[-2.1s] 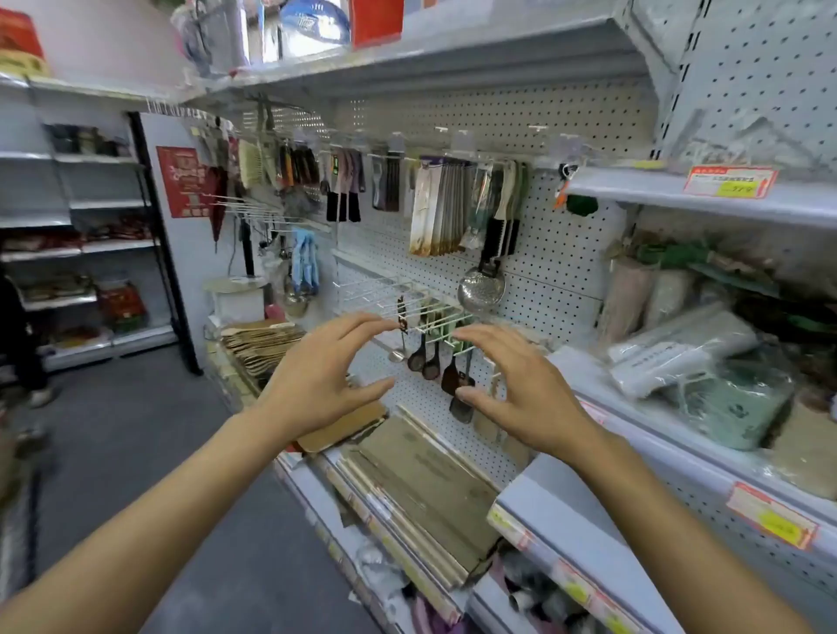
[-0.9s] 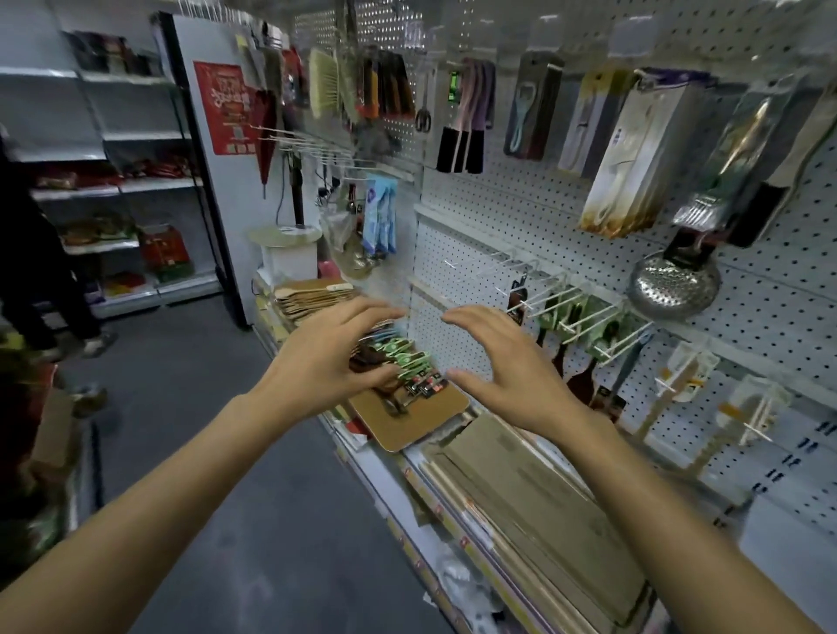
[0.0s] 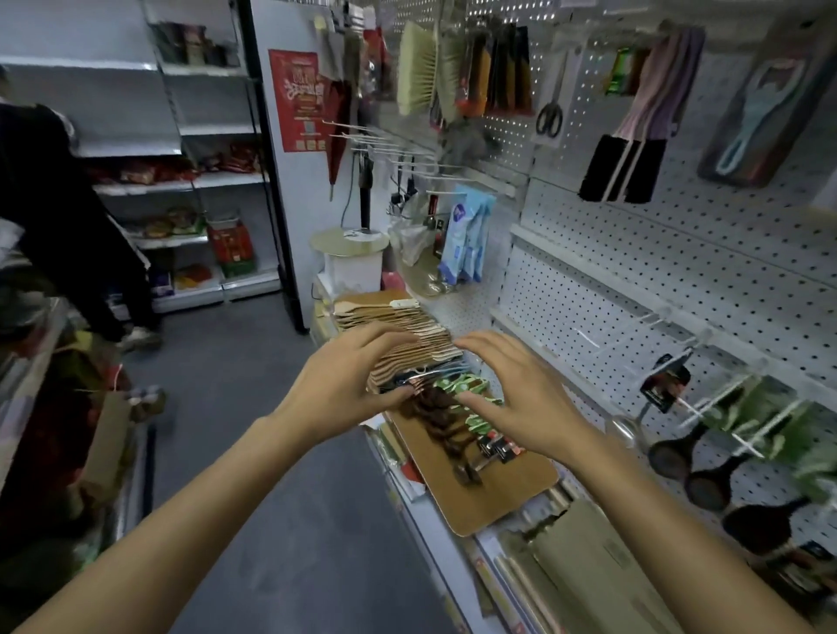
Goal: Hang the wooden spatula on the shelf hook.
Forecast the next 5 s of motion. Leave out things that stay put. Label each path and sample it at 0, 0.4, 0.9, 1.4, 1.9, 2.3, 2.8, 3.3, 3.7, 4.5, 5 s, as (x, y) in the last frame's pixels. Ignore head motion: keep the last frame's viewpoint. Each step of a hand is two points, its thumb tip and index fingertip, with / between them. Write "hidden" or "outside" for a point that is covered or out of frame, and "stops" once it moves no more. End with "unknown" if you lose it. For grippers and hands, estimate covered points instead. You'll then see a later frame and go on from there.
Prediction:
wooden spatula with card label: hidden hidden hidden hidden hidden (390, 342) (398, 340) (394, 336) (396, 337) (450, 348) (510, 427)
wooden spatula with card label: hidden hidden hidden hidden hidden (406, 346) (410, 347) (414, 338) (421, 344) (464, 360) (531, 479)
left hand: (415, 387)/(416, 335) (335, 317)/(344, 277) (340, 286)/(348, 260) (359, 275)/(367, 259) (378, 311)/(385, 304) (393, 335)/(394, 338) (398, 336)/(398, 339) (394, 337)/(397, 334) (397, 338)/(398, 335) (441, 351)/(447, 355) (502, 430)/(507, 438)
right hand: (455, 391)/(453, 337) (371, 318)/(378, 277) (366, 286)/(373, 258) (385, 276)/(393, 259) (392, 315)/(402, 311) (404, 339)/(411, 350) (413, 344)/(410, 349) (416, 335)/(414, 339) (419, 342)/(418, 347) (464, 359)/(455, 359) (527, 476)/(521, 476)

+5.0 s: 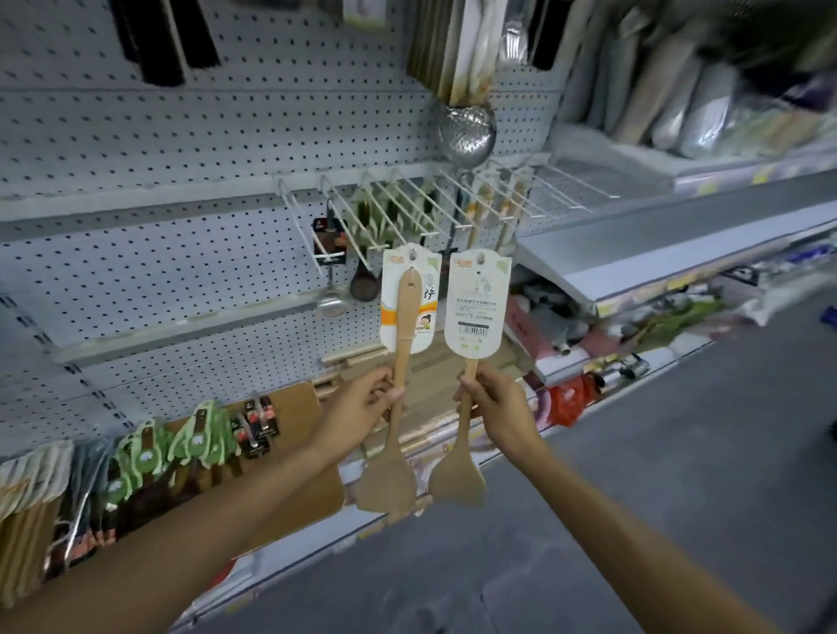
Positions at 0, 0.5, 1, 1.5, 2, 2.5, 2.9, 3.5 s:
wooden spatula with card label: (399, 379) (490, 352) (515, 314) (527, 315) (541, 300) (540, 299) (547, 302) (538, 307)
wooden spatula with card label: (468, 376) (569, 354) (577, 322) (578, 305) (561, 286) (555, 288) (550, 271) (523, 239)
left hand: (403, 388)/(406, 387) (515, 349)/(517, 354) (537, 305)/(540, 305) (550, 302)/(551, 301) (572, 280)/(564, 288) (571, 278)/(563, 289) (574, 282)/(571, 289) (565, 287)/(558, 292)
right hand: (464, 379)/(460, 385) (585, 339)/(581, 348) (590, 299)/(588, 309) (592, 281)/(588, 284) (574, 270)/(566, 264) (572, 272)/(563, 268) (561, 251)/(559, 257) (543, 230)/(543, 231)

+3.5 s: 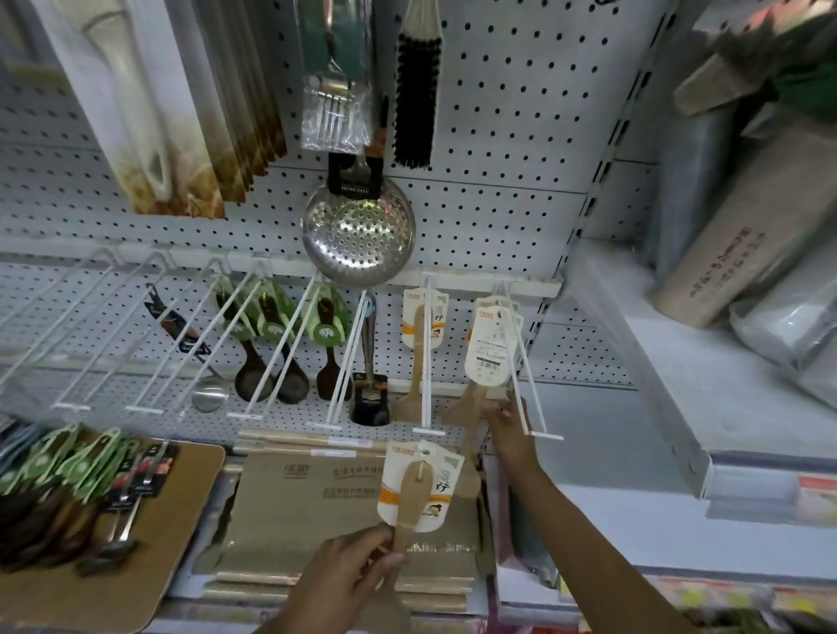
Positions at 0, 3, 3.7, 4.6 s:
wooden spatula with card label: (402, 539) (424, 365) (424, 365) hidden
wooden spatula with card label: (477, 399) (475, 379) (475, 379) hidden
left hand: (402, 554)/(400, 550) (365, 438)/(373, 404) (5, 594)/(15, 527) outside
right hand: (484, 406)/(485, 408) (405, 425)/(412, 403) (80, 568)/(78, 511) outside

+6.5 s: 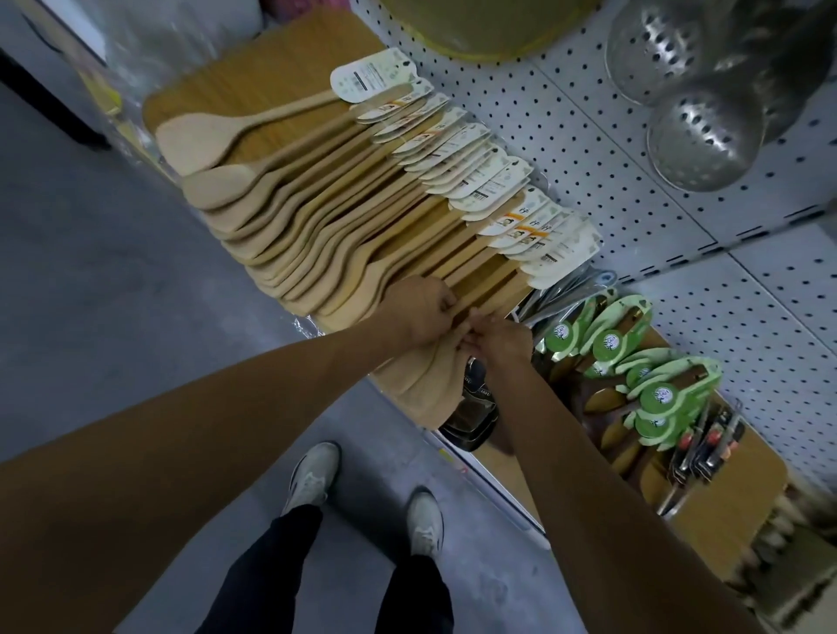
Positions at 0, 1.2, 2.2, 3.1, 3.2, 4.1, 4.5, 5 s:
wooden spatula with card label: (468, 298) outside outside hidden outside outside outside outside
wooden spatula with card label: (494, 314) outside outside hidden hidden outside outside outside
left hand: (452, 316)/(448, 319) outside unknown
right hand: (466, 317)/(471, 323) outside unknown

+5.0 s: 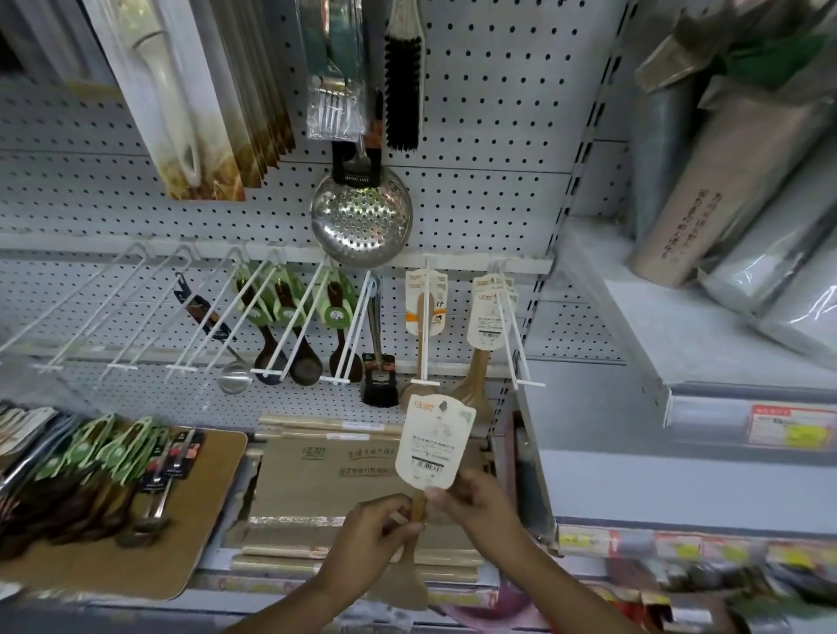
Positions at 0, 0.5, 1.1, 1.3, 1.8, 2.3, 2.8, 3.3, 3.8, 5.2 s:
wooden spatula with card label: (418, 502) (416, 504) (415, 460) (419, 430) (423, 396) (427, 345) stops
left hand: (420, 524)/(417, 525) (420, 530)/(421, 526) (413, 493)/(414, 489) (416, 462)/(412, 467) (417, 426)/(421, 425) (367, 409)/(366, 392) (185, 474)/(185, 441) outside outside outside
right hand: (429, 496)/(428, 465) (423, 468)/(418, 454) (420, 410)/(415, 398) (422, 387)/(419, 377) (425, 355)/(422, 362) (394, 404)/(394, 389) (232, 459)/(218, 430) outside outside outside

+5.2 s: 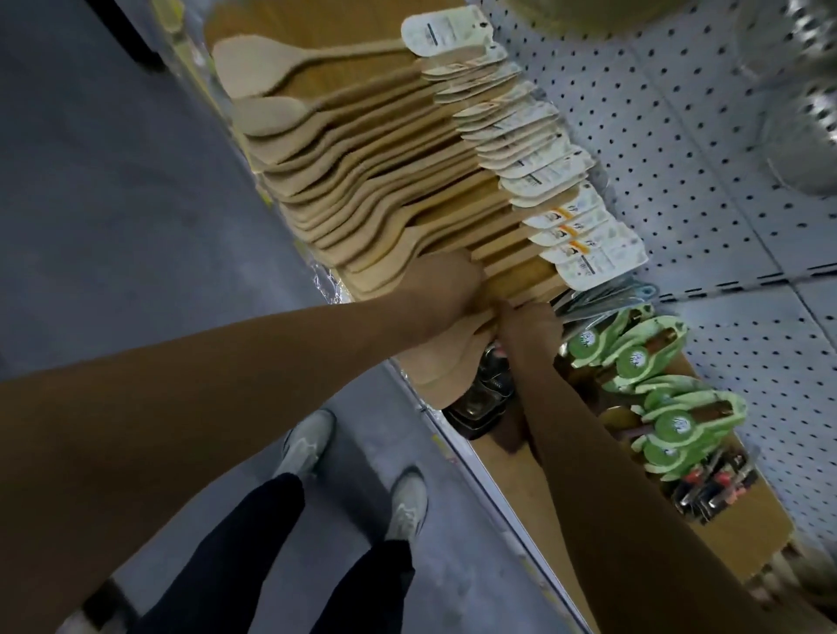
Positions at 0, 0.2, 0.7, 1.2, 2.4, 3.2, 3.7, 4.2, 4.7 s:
wooden spatula with card label: (494, 271) (500, 274) (545, 314) outside hidden hidden hidden hidden hidden
wooden spatula with card label: (521, 301) (523, 303) (596, 338) outside hidden hidden hidden outside outside
left hand: (464, 286)/(475, 270) (478, 294)/(476, 282) (552, 331)/(547, 336) outside unknown
right hand: (499, 294)/(499, 321) (495, 287)/(499, 314) (572, 343)/(568, 349) outside unknown

